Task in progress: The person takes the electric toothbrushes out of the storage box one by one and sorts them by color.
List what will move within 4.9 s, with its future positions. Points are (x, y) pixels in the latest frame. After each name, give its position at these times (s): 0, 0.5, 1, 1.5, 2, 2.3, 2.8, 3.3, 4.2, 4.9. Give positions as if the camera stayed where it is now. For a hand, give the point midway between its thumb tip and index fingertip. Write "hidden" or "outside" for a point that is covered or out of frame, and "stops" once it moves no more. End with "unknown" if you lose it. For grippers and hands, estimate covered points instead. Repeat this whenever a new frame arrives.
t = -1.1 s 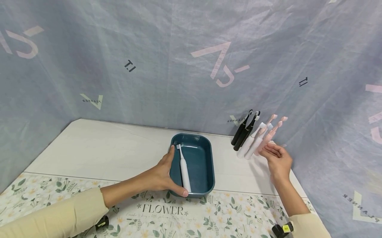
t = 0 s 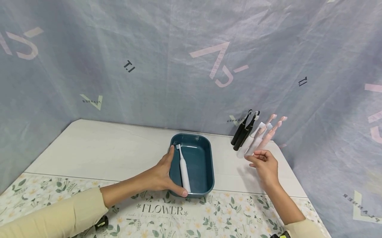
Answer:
white electric toothbrush: (184, 169) (184, 169) (184, 169) (184, 169) (184, 169) (184, 169) (184, 169) (187, 168) (198, 167) (199, 166)
right hand: (251, 155) (235, 151) (210, 153) (199, 157) (195, 159) (193, 160) (193, 162) (193, 160) (196, 165) (197, 163)

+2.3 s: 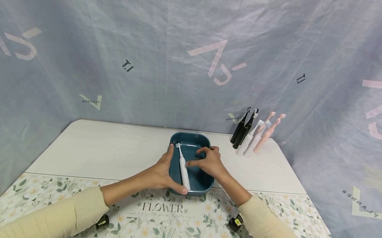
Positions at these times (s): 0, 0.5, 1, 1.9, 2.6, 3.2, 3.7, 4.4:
white electric toothbrush: (183, 167) (183, 167) (186, 167) (197, 166) (198, 164) (202, 161) (204, 160) (206, 158)
right hand: (193, 158) (193, 160) (192, 159) (195, 164) (196, 162) (201, 159) (204, 158) (205, 154)

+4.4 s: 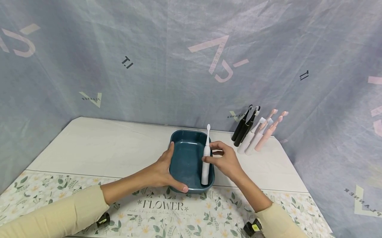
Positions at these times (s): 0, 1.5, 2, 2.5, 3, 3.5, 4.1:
white electric toothbrush: (207, 156) (218, 146) (228, 140) (240, 142) (251, 142) (255, 143) (255, 142)
right hand: (205, 153) (219, 146) (229, 141) (241, 141) (251, 144) (255, 144) (256, 143)

